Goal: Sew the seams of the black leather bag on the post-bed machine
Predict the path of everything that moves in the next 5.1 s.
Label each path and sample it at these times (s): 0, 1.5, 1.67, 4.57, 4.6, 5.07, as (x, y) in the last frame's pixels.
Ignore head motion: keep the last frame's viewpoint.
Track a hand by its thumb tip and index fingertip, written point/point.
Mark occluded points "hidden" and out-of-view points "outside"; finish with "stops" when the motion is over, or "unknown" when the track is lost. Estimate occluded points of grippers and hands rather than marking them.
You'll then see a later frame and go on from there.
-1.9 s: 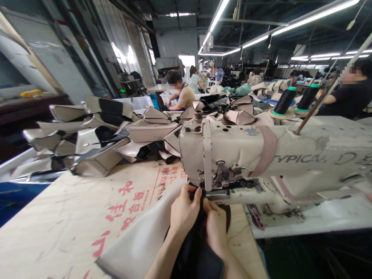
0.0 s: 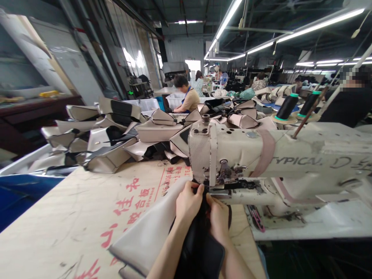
black and beige leather bag: (177, 237) (173, 241) (173, 237) (154, 247) (155, 250) (171, 262)
left hand: (200, 187)/(198, 190) (202, 187)/(198, 190) (201, 186)/(198, 189) (163, 239)/(162, 231) (164, 241)/(164, 233) (174, 245)/(172, 238)
right hand: (207, 194)/(202, 197) (325, 212)/(328, 196) (319, 210)/(326, 195) (223, 226)/(221, 207) (223, 226)/(221, 207) (205, 211)/(204, 202)

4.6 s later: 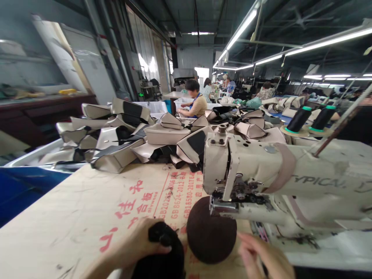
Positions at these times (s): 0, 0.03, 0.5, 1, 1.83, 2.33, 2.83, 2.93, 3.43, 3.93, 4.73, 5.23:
black and beige leather bag: (158, 257) (160, 261) (175, 277) (152, 265) outside outside outside outside (215, 278) (214, 269) (214, 267) (219, 278)
left hand: (168, 249)/(167, 240) (170, 253)/(169, 243) (179, 258)/(176, 249) (168, 231)/(159, 228) outside unknown
right hand: (236, 244)/(234, 222) (236, 244)/(234, 222) (216, 225)/(215, 214) (201, 228)/(198, 225) outside outside outside outside (216, 228)/(210, 231) (217, 218)/(219, 229) (217, 217)/(224, 231) (219, 217)/(224, 230)

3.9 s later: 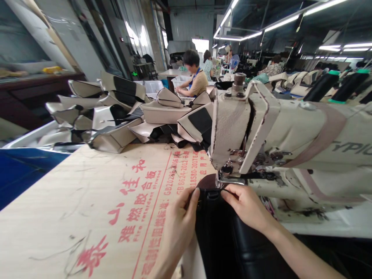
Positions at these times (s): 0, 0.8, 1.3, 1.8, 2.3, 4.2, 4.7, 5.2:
black and beige leather bag: (221, 240) (221, 238) (227, 248) (235, 256) (233, 258) (192, 278) (216, 249) (186, 243)
left hand: (201, 194)/(204, 191) (199, 191)/(201, 189) (199, 192)/(202, 193) (205, 191)/(207, 196) (204, 201)/(205, 196) unknown
right hand: (222, 192)/(225, 203) (222, 192)/(231, 205) (224, 191)/(230, 204) (235, 203)/(240, 211) (234, 207)/(226, 199) (218, 230)/(205, 210) (233, 242)/(223, 214) (245, 230)/(223, 202)

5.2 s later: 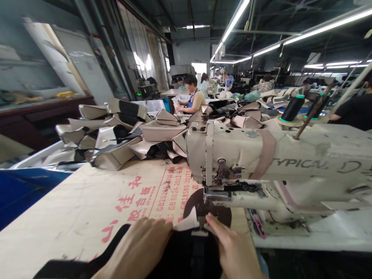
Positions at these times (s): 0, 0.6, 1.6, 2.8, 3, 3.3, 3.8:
black and beige leather bag: (171, 256) (156, 254) (165, 247) (158, 261) (157, 259) (157, 260) (156, 269)
left hand: (165, 234)/(169, 242) (205, 232)/(206, 215) (205, 221)/(195, 241) (193, 235)/(207, 220) (190, 236)/(205, 223) (190, 235)/(206, 225) (196, 222)/(200, 226)
right hand: (226, 243)/(206, 216) (210, 227)/(200, 218) (201, 243)/(209, 245) (212, 225)/(208, 224) (210, 227)/(205, 214) (211, 230)/(202, 220) (205, 223)/(204, 224)

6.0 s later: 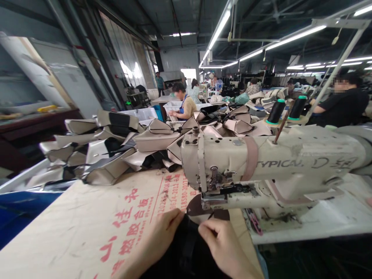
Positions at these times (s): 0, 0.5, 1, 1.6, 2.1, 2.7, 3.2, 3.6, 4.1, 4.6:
black and beige leather bag: (183, 254) (186, 250) (177, 258) (175, 259) (174, 265) (187, 265) (195, 263) (191, 267) stops
left hand: (185, 213)/(179, 228) (198, 209)/(198, 216) (200, 229)/(209, 225) (199, 234)/(209, 230) (198, 230)/(203, 233) (200, 229)/(209, 223) (200, 233)/(210, 232) (202, 237)/(209, 238) (202, 227)/(205, 231) (203, 229)/(205, 234)
right hand: (201, 225)/(200, 240) (209, 227)/(205, 235) (212, 227)/(210, 233) (213, 230)/(209, 232) (209, 231)/(209, 239) (212, 225)/(211, 234) (212, 240)/(207, 230) (212, 238)/(210, 241) (217, 235)/(207, 226) (213, 233)/(212, 236)

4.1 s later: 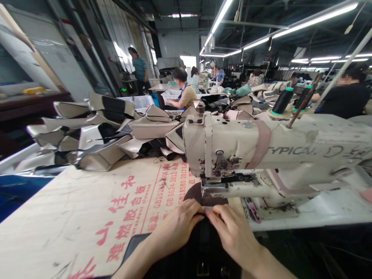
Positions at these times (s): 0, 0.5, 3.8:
black and beige leather bag: (189, 252) (190, 252) (153, 216)
left hand: (201, 214)/(203, 218) (202, 216)/(203, 221) (198, 184)/(200, 199)
right hand: (216, 223)/(206, 213) (212, 220)/(210, 223) unknown

